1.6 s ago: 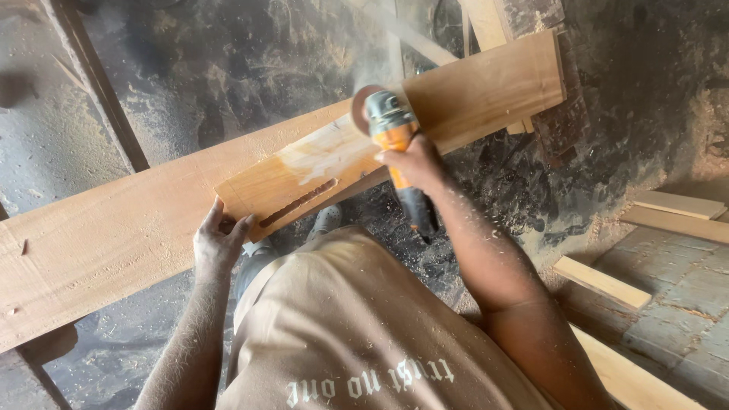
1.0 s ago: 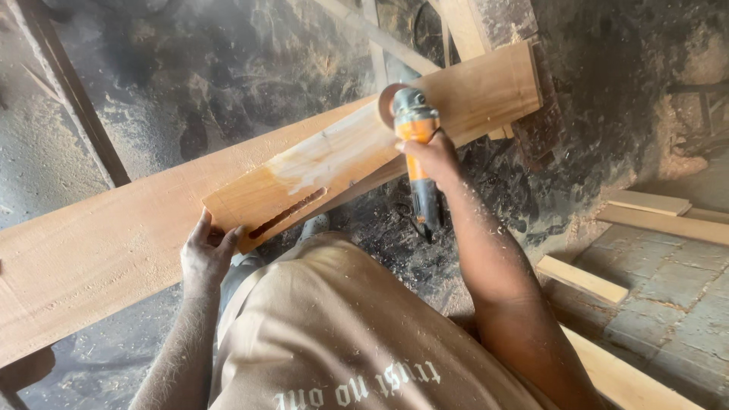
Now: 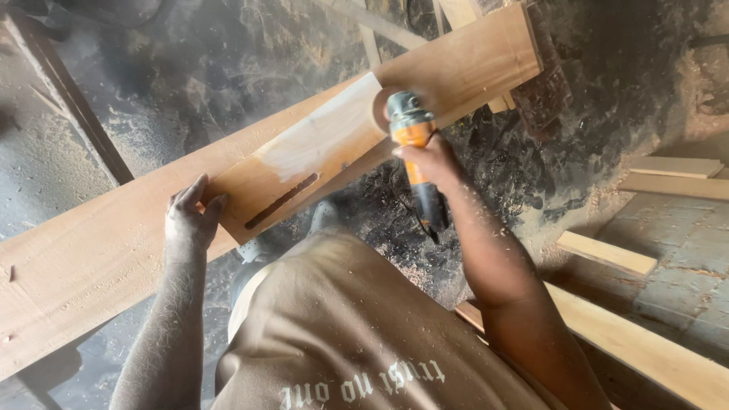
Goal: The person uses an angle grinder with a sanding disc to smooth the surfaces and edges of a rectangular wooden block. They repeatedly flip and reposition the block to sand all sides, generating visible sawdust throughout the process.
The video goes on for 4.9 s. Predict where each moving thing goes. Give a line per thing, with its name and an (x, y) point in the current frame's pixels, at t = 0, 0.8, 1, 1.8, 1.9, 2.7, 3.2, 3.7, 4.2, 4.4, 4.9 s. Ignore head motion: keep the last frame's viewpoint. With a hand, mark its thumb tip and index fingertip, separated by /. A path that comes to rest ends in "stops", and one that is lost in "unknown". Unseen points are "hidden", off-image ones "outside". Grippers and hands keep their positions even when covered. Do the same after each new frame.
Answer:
orange angle grinder: (416, 150) (385, 172) (433, 152) (425, 174) (441, 167) (422, 163) (344, 209) (377, 196) (421, 164) (374, 199) (405, 185)
right hand: (399, 154)/(404, 141) (373, 187)/(378, 170) (415, 155)/(422, 144) (412, 184)/(418, 172) (423, 172)/(429, 161) (405, 171)/(412, 159) (331, 229)/(337, 204) (363, 210)/(368, 195) (404, 170)/(412, 161) (359, 212)/(369, 192) (391, 196)/(400, 186)

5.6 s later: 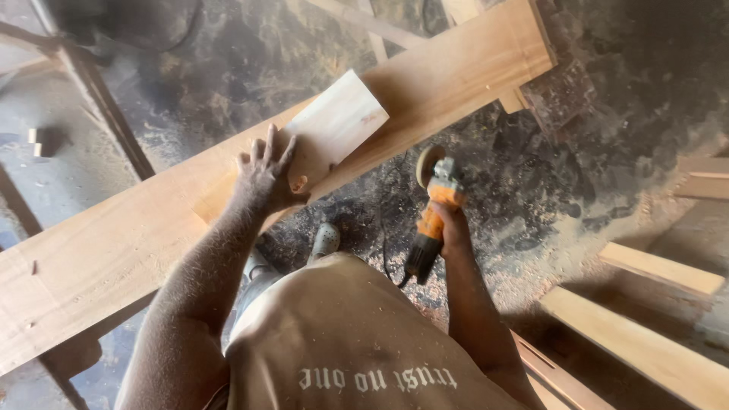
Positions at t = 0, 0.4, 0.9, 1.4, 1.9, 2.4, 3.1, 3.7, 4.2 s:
orange angle grinder: (437, 210) (445, 211) (402, 195) (308, 203) (330, 191) (439, 202) (491, 264) (453, 218) (316, 195)
short slotted wooden block: (296, 154) (276, 159) (252, 186) (251, 194) (250, 194) (275, 187) (311, 155) (275, 194) (270, 181)
left hand: (307, 205)/(292, 138) (309, 196)/(259, 146) (226, 236)/(187, 202) (168, 246)/(151, 237) (172, 249)/(155, 239) (222, 247)/(188, 237) (288, 188)/(353, 166) (290, 222)/(280, 165) (189, 201)/(172, 179)
right hand: (433, 206)/(434, 199) (440, 213)/(439, 200) (389, 199)/(389, 183) (299, 221)/(305, 196) (317, 206)/(322, 188) (430, 202)/(430, 189) (489, 264)/(489, 257) (443, 219)/(444, 203) (299, 210)/(305, 198)

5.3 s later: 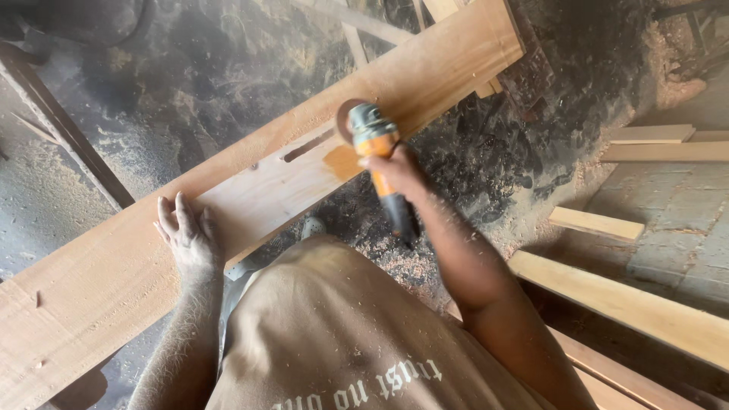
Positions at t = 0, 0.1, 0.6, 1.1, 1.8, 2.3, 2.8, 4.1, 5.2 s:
orange angle grinder: (382, 159) (394, 153) (313, 184) (383, 166) (393, 166) (365, 172) (353, 200) (408, 178) (364, 212)
right hand: (365, 163)/(370, 152) (378, 151)/(383, 143) (308, 199)/(310, 180) (370, 172)/(376, 164) (381, 167)/(387, 159) (353, 179)/(357, 165) (344, 208)/(347, 193) (392, 180)/(397, 173) (351, 227)/(357, 205)

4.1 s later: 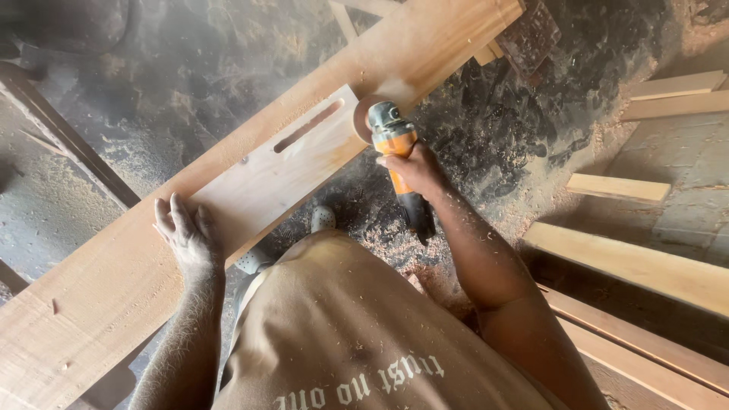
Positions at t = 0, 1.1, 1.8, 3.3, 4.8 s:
orange angle grinder: (399, 158) (354, 197) (355, 212) (365, 161) (442, 165)
short slotted wooden block: (281, 173) (280, 170) (282, 171) (273, 177) (281, 151)
left hand: (201, 210)/(174, 194) (201, 209)/(172, 196) (200, 211)/(172, 197) (199, 225)/(152, 214) (273, 220)/(265, 154)
right hand: (381, 162)/(387, 154) (341, 214)/(347, 191) (346, 228)/(354, 208) (353, 169)/(358, 159) (437, 161)/(434, 154)

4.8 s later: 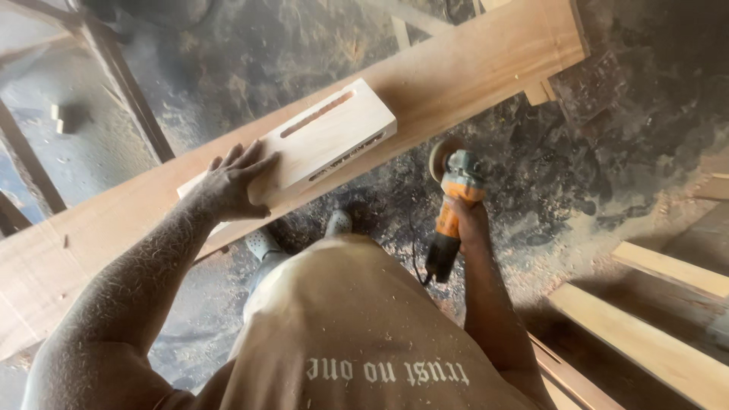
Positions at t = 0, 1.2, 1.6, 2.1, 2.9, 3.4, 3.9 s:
orange angle grinder: (454, 205) (465, 229) (469, 243) (471, 216) (370, 170) (252, 207) (372, 148)
short slotted wooden block: (292, 156) (289, 127) (290, 130) (328, 147) (311, 147) (299, 146) (298, 151)
left hand: (268, 219)/(276, 156) (282, 175)/(257, 105) (294, 126)/(278, 104) (283, 178)/(279, 170) (249, 205)/(237, 176) (244, 199)/(235, 179) (238, 210)/(228, 182)
right hand: (449, 200)/(449, 192) (456, 228)/(458, 214) (461, 240)/(463, 230) (464, 217)/(465, 201) (352, 178)/(361, 168) (245, 231)/(255, 200) (352, 151)/(365, 143)

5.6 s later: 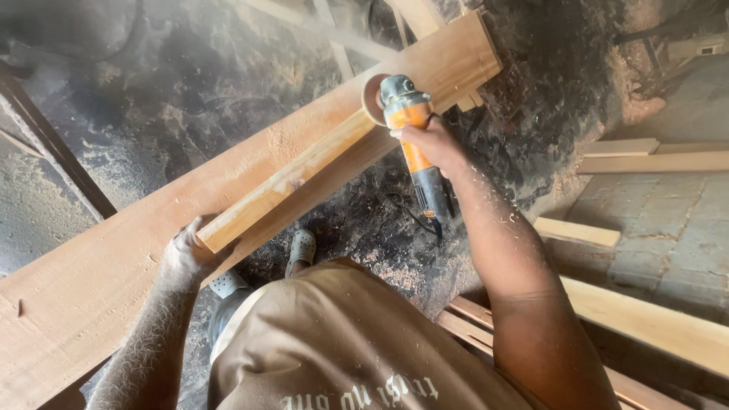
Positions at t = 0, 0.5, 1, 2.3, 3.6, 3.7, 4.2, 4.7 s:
orange angle grinder: (413, 139) (376, 176) (316, 242) (399, 164) (261, 255) (262, 251) (405, 155) (416, 194)
short slotted wooden block: (292, 175) (295, 177) (307, 164) (296, 174) (297, 166) (296, 165) (287, 177) (310, 185)
left hand: (237, 249)/(218, 218) (245, 241)/(228, 214) (245, 239)/(227, 210) (240, 241)/(223, 212) (236, 239)/(218, 216) (233, 240)/(216, 216) (228, 244)/(216, 216) (207, 244)/(229, 218)
right hand: (397, 133)/(400, 122) (360, 184)/(366, 175) (296, 256)/(304, 235) (381, 165)/(388, 156) (246, 284)/(255, 252) (252, 277)/(261, 243) (387, 158)/(393, 151) (411, 205)/(404, 184)

